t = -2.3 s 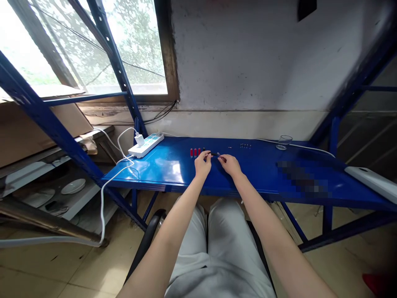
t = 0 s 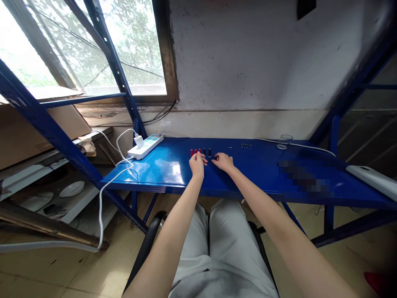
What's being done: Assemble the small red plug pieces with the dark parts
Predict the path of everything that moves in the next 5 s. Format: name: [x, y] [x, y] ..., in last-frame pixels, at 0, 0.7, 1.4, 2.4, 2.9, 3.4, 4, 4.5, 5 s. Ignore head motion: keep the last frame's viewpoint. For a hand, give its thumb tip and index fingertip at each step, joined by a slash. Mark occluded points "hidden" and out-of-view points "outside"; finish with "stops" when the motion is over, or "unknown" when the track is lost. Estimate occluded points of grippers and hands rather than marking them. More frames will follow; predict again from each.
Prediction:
black banana plug: [210, 152] [210, 152] [210, 152] [210, 152] [210, 154] [215, 155] [219, 158] [216, 157] [214, 157]
left hand: [199, 151]/[204, 156] [214, 160]/[216, 165] [213, 160]/[216, 165] [199, 154]/[203, 156] [206, 152]/[205, 151] [212, 155]/[212, 154] [216, 157]/[217, 155] [213, 154]/[215, 160] [210, 152]/[212, 163]
right hand: [213, 160]/[215, 158] [219, 161]/[217, 163] [218, 161]/[217, 164] [209, 158]/[211, 157] [211, 155]/[211, 155] [225, 154]/[221, 151] [224, 152]/[222, 162] [222, 153]/[222, 162] [220, 154]/[223, 163]

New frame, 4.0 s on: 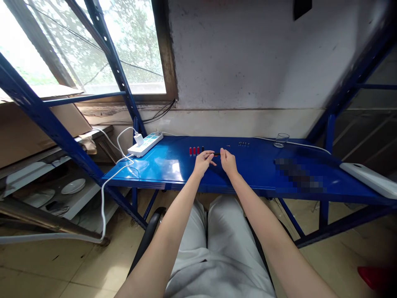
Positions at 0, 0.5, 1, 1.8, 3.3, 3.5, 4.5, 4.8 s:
black banana plug: [216, 155] [214, 155] [212, 155] [211, 153] [222, 145] stops
left hand: [214, 154]/[215, 152] [211, 152]/[212, 158] [208, 150]/[209, 160] [211, 151]/[211, 155] [209, 155]/[212, 155] [210, 156]/[212, 156] [210, 157]/[214, 156] [207, 155]/[209, 154]
right hand: [222, 149]/[220, 159] [219, 150]/[219, 160] [217, 151]/[220, 160] [214, 153]/[215, 155] [220, 147]/[221, 148] [219, 147]/[220, 148] [224, 150]/[223, 149] [224, 151]/[224, 150]

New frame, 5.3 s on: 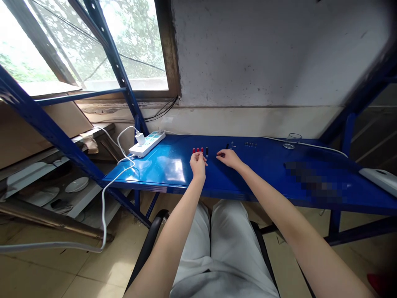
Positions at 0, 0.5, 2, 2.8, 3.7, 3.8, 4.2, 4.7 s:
black banana plug: [207, 151] [207, 152] [220, 158] [219, 157] [216, 156] stops
left hand: [202, 152]/[203, 153] [202, 152]/[202, 154] [218, 155]/[218, 154] [215, 153]/[215, 161] [211, 152]/[213, 158] [211, 153]/[213, 155] [208, 152]/[210, 160] [207, 151]/[209, 160]
right hand: [217, 157]/[216, 155] [206, 156]/[208, 155] [225, 152]/[222, 158] [224, 152]/[221, 161] [221, 154]/[219, 158] stops

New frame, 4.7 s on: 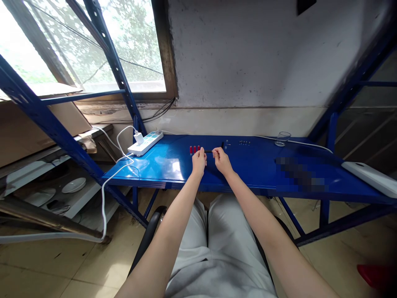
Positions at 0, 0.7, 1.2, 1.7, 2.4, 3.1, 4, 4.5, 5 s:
black banana plug: [209, 152] [212, 150] [212, 150] [210, 150] [208, 150] [209, 154] [223, 147] stops
left hand: [203, 148]/[206, 157] [208, 150]/[210, 149] [206, 151]/[209, 148] [205, 150]/[207, 148] [208, 148]/[209, 155] stops
right hand: [214, 151]/[212, 153] [217, 149]/[216, 154] [217, 150]/[215, 152] [217, 150]/[215, 151] [221, 147]/[219, 152] [208, 157]/[210, 158] [223, 149]/[224, 151] [222, 149]/[224, 150] [225, 150]/[227, 150]

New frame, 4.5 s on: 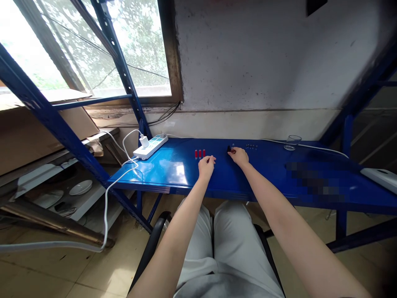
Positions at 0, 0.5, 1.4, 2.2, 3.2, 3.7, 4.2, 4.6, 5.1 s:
red banana plug: [204, 153] [204, 153] [204, 153] [204, 154] [202, 168] [203, 172] [219, 148] [220, 154] [216, 155]
left hand: [212, 156]/[217, 160] [213, 156]/[217, 160] [212, 156]/[216, 160] [205, 152]/[207, 149] [207, 151]/[208, 148] [200, 164]/[200, 157] [216, 146]/[217, 147] [218, 153]/[219, 151] [211, 151]/[215, 158]
right hand: [229, 153]/[230, 153] [232, 154]/[233, 154] [234, 156]/[234, 157] [232, 154]/[229, 154] [225, 156]/[223, 157] [205, 173]/[206, 174] [225, 147]/[223, 151] [225, 151]/[225, 159] [223, 152]/[224, 160]

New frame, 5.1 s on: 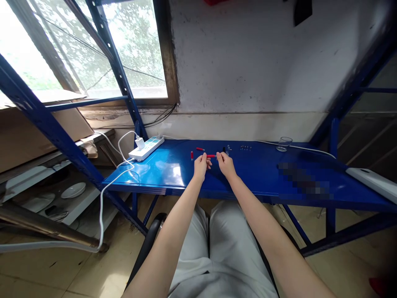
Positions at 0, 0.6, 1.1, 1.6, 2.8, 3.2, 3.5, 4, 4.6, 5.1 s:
red banana plug: [212, 156] [221, 150] [224, 149] [226, 149] [226, 152] [227, 152] [224, 151] [218, 160] stops
red banana plug: [200, 149] hidden hidden hidden [187, 156] stops
left hand: [206, 152]/[210, 159] [207, 137]/[209, 134] [209, 149]/[210, 149] unknown
right hand: [218, 153]/[218, 161] [225, 150]/[223, 153] [229, 149]/[226, 153] [231, 150]/[229, 153] [230, 152]/[229, 156] [230, 153]/[229, 156] [227, 153]/[226, 154] [221, 157]/[221, 158] stops

